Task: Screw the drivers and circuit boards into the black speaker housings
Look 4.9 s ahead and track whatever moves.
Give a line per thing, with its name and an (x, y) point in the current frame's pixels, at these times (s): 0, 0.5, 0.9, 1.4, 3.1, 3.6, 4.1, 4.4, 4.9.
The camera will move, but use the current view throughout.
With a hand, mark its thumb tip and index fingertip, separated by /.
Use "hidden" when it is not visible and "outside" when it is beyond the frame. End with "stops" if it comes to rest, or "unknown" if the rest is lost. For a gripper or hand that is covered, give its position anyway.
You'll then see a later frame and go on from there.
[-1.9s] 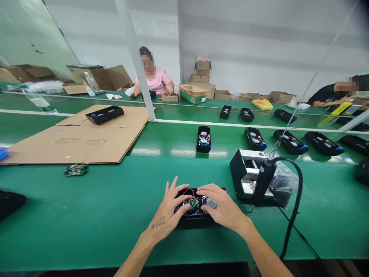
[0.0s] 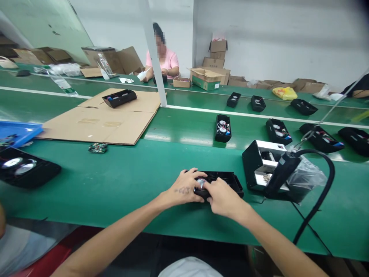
black electric screwdriver: (282, 173) (282, 173) (282, 173) (284, 170) (260, 182) (240, 183) (231, 187) (352, 176) (325, 181)
left hand: (203, 202)/(201, 196) (205, 198)/(199, 192) (207, 195)/(199, 192) (202, 209)/(199, 204) (211, 206)/(211, 201) (210, 203)/(213, 196) (212, 200)/(216, 190) (206, 205)/(206, 198) (220, 205)/(218, 201)
right hand: (211, 199)/(206, 194) (208, 194)/(202, 188) (206, 193)/(200, 184) (267, 178)/(293, 169) (224, 184)/(230, 175) (211, 186)/(218, 180) (202, 191)/(212, 185) (298, 164)/(313, 164) (284, 175)/(291, 170)

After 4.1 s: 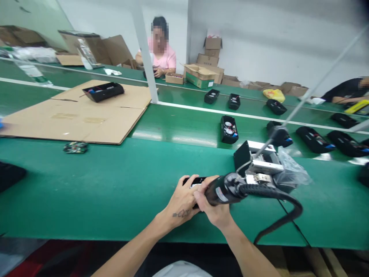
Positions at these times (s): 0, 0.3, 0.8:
black electric screwdriver: (223, 191) (335, 179) (311, 184)
left hand: (203, 202)/(208, 191) (197, 208)/(197, 201) (211, 207)/(209, 202)
right hand: (192, 195)/(203, 189) (287, 167)/(301, 166) (274, 177)/(280, 171)

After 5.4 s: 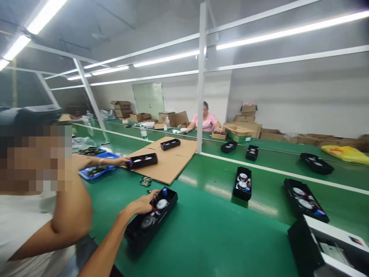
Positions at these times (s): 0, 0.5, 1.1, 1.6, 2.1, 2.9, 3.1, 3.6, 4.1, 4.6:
black speaker housing with drivers and wired circuit board: (152, 217) (186, 247) outside outside outside outside outside outside (260, 275) (259, 273)

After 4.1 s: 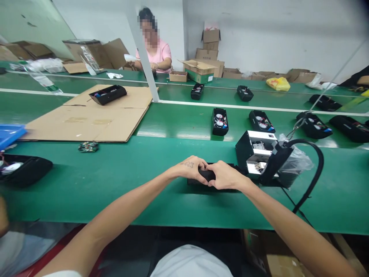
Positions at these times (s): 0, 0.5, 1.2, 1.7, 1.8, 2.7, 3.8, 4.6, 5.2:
black speaker housing with drivers and wired circuit board: (214, 177) (214, 176) (216, 185) (214, 186) (214, 185) (215, 184) (216, 184) stops
black electric screwdriver: (276, 162) (276, 162) (276, 162) (276, 169) (286, 168) (299, 180) (322, 176) (276, 183) (295, 188)
left hand: (209, 185)/(198, 177) (210, 186)/(197, 177) (204, 199)/(202, 194) (206, 198)/(201, 194) (207, 198)/(202, 194) (208, 198)/(204, 195) (208, 198)/(203, 196) stops
right hand: (210, 185)/(206, 177) (210, 184)/(204, 177) (235, 176)/(236, 167) (266, 167)/(267, 164) (272, 162)/(277, 163) (260, 175)/(269, 166) (279, 170)/(289, 160) (251, 179)/(257, 174) (264, 179)/(269, 175)

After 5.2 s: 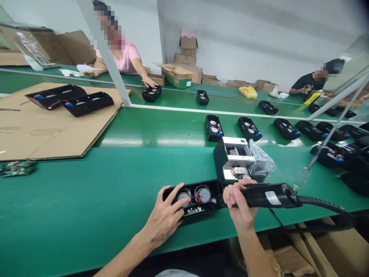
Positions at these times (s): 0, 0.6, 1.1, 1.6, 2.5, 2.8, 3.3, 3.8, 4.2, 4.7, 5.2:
black electric screwdriver: (262, 196) (264, 185) (279, 161) (282, 190) (231, 173) (226, 181) (279, 173) (266, 170) (226, 188) hidden hidden
left hand: (184, 214)/(181, 215) (186, 213)/(181, 210) (186, 212)/(181, 209) (186, 213)/(182, 210) (186, 213)/(182, 211) (186, 212)/(182, 210) (186, 211)/(181, 209) (187, 214)/(182, 210) (187, 213)/(187, 209) (188, 210)/(191, 204) (187, 209)/(190, 204)
right hand: (236, 189)/(240, 185) (239, 179)/(244, 176) (258, 152)/(266, 154) (248, 184)/(253, 177) (210, 176)/(215, 171) (204, 184)/(209, 180) (246, 169)/(253, 166) (242, 168)/(248, 164) (198, 189)/(203, 182) unknown

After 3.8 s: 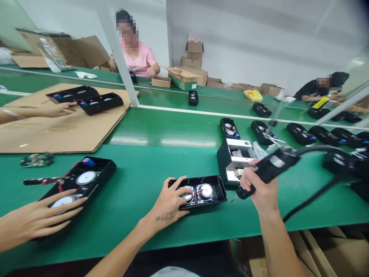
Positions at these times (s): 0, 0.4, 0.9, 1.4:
black electric screwdriver: (269, 169) (233, 183) hidden hidden
left hand: (190, 211)/(185, 207) (190, 210)/(190, 206) (191, 207)/(194, 201) (190, 206)/(193, 202)
right hand: (246, 167)/(252, 164) (203, 184)/(208, 177) unknown

